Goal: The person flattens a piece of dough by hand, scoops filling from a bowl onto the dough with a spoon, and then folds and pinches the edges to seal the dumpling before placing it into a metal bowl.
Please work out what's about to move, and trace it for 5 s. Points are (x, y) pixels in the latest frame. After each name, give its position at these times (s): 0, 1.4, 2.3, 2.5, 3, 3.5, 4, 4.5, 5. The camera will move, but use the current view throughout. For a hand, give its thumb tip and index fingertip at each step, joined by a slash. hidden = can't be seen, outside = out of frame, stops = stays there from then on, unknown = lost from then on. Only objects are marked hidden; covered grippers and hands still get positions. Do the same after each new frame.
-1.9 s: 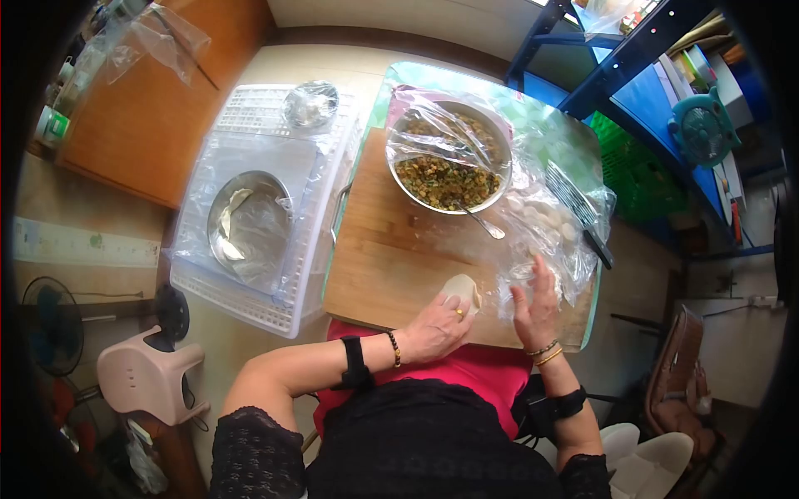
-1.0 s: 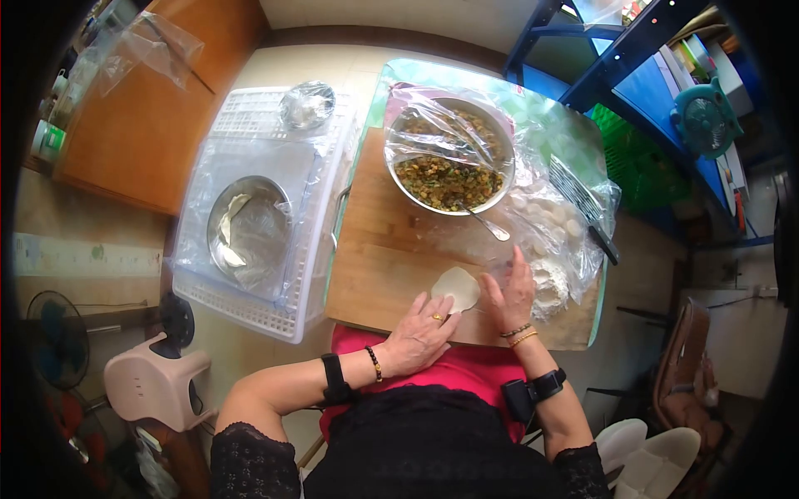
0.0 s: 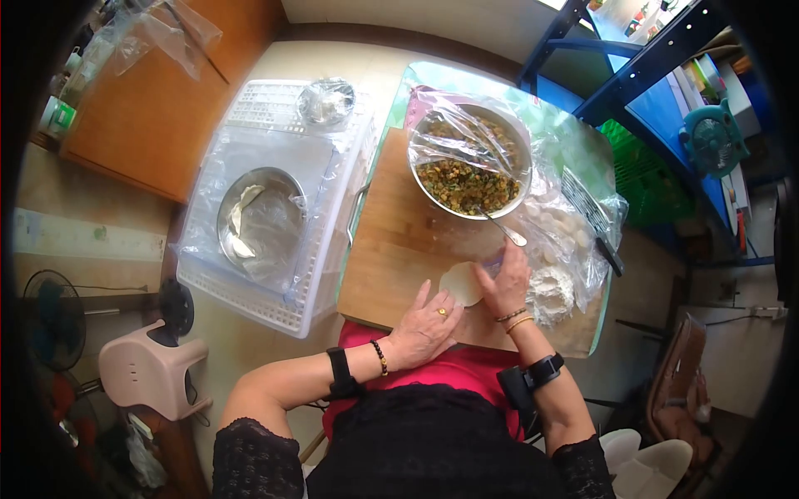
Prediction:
round dough wrapper: (462, 284) (475, 294) (458, 294) (461, 294) (479, 297) (476, 298) (459, 285) (480, 289) (469, 285)
small clear plastic roller: (493, 262) (503, 267) (481, 271) (476, 272) (494, 271) (511, 270) (513, 257) (501, 271) hidden
left hand: (452, 343)/(459, 307) (465, 355)/(477, 322) (453, 357)/(464, 323) (452, 356)/(462, 321) (467, 358)/(481, 330) (466, 352)/(478, 321) (467, 333)/(464, 298) (476, 352)/(479, 315) (468, 355)/(472, 318)
right hand: (478, 266)/(507, 235) (490, 267)/(517, 238) (461, 307)/(467, 271) (462, 278)/(485, 241) (481, 305)/(502, 270) (496, 278)/(527, 246) (496, 255)/(531, 228) (482, 277)/(513, 239) (468, 296)/(476, 260)

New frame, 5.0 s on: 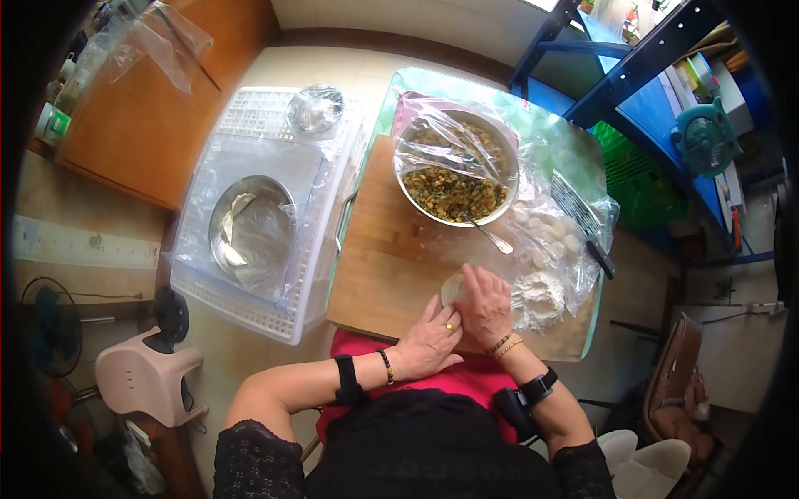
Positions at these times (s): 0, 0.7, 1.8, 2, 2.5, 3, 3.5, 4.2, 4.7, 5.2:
round dough wrapper: (457, 292) (463, 295) (462, 297) (458, 295) (459, 292) (455, 291) (449, 287) (469, 299) (463, 298) (481, 304)
small clear plastic roller: hidden hidden (495, 280) (470, 296) (494, 273) (495, 254) (474, 262) (496, 290) (506, 274) (505, 284)
left hand: (457, 361)/(461, 324) (454, 363)/(468, 329) (460, 350)/(470, 316) (453, 366)/(467, 335) (454, 358)/(468, 328) (453, 355)/(462, 321) (444, 356)/(456, 323) (464, 355)/(478, 325) (457, 353)/(472, 323) (467, 344)/(481, 316)
right hand: (456, 302)/(464, 267) (464, 304)/(481, 268) (489, 294)/(506, 257) (462, 314)/(469, 279) (490, 280)/(512, 244) (479, 256)/(507, 226) (460, 268)/(486, 237) (485, 298)/(512, 264) (491, 272)/(524, 245) (498, 294)/(519, 254)

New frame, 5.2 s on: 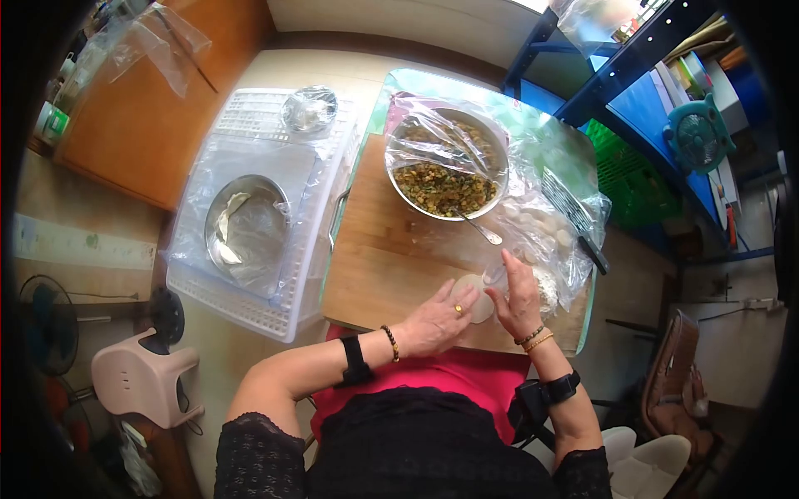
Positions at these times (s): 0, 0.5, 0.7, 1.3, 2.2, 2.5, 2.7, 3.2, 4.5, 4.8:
round dough wrapper: (473, 298) (467, 294) (463, 293) (464, 269) (444, 283) (436, 278) (437, 275) (448, 282) (450, 286) (449, 288)
small clear plastic roller: (496, 277) (501, 262) (494, 264) (494, 263) (482, 264) (477, 249) (496, 255) (469, 261) hidden (492, 258)
left hand: (460, 338)/(473, 310) (456, 349)/(466, 319) (457, 344)/(465, 314) (459, 336)/(467, 299) (451, 338)/(456, 303) (444, 338)/(447, 302) (447, 335)/(451, 300) (446, 348)/(458, 316) (452, 359)/(463, 328) (448, 353)/(456, 322)
right hand: (489, 288)/(510, 247) (487, 264)/(518, 233) (481, 275)/(507, 240) (485, 268)/(512, 233) (472, 270)/(498, 235) (461, 256)/(484, 220) (490, 259)/(513, 226) (455, 272)/(474, 233) (459, 301)/(465, 262) (481, 260)/(510, 231)

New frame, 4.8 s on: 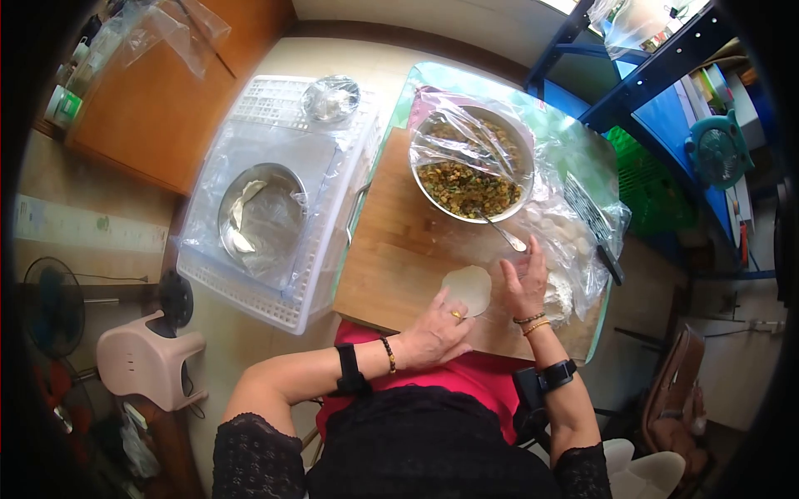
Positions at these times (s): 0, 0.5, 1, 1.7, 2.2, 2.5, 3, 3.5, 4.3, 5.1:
round dough wrapper: (467, 291) (463, 290) (464, 288) (476, 303) (474, 300) (466, 297) (471, 296) (468, 298) (462, 309) (454, 284)
small clear plastic roller: (512, 262) (479, 258) (489, 272) (504, 295) (509, 269) (512, 268) (517, 267) (485, 260) (469, 225) (469, 225)
left hand: (461, 356)/(471, 325) (451, 347)/(461, 315) (443, 329)/(451, 302) (466, 355)/(480, 329) (457, 358)/(472, 333) (453, 357)/(470, 331) (455, 355)/(471, 330) (427, 300)/(429, 298) (466, 285)/(480, 303) (450, 263)/(472, 267)
right hand: (500, 264)/(531, 236) (466, 267)/(482, 229) (513, 275)/(523, 259) (499, 309)/(501, 266) (491, 273)/(520, 241) (470, 299)/(488, 259) (510, 272)/(527, 239) (494, 278)/(497, 273) (455, 331)/(464, 332) (499, 230)/(502, 221)

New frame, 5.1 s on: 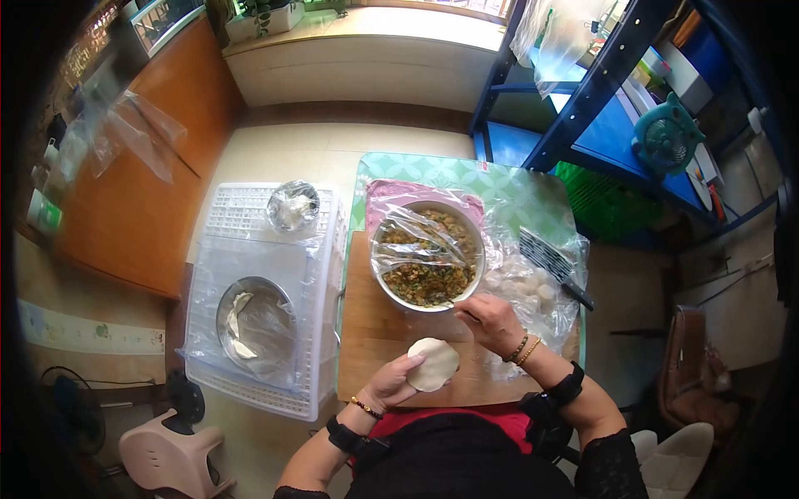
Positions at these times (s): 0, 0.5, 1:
metal spoon: (462, 311) (442, 305) (455, 310)
right hand: (458, 316)/(460, 308) (457, 326)/(454, 322) (466, 323)/(470, 322)

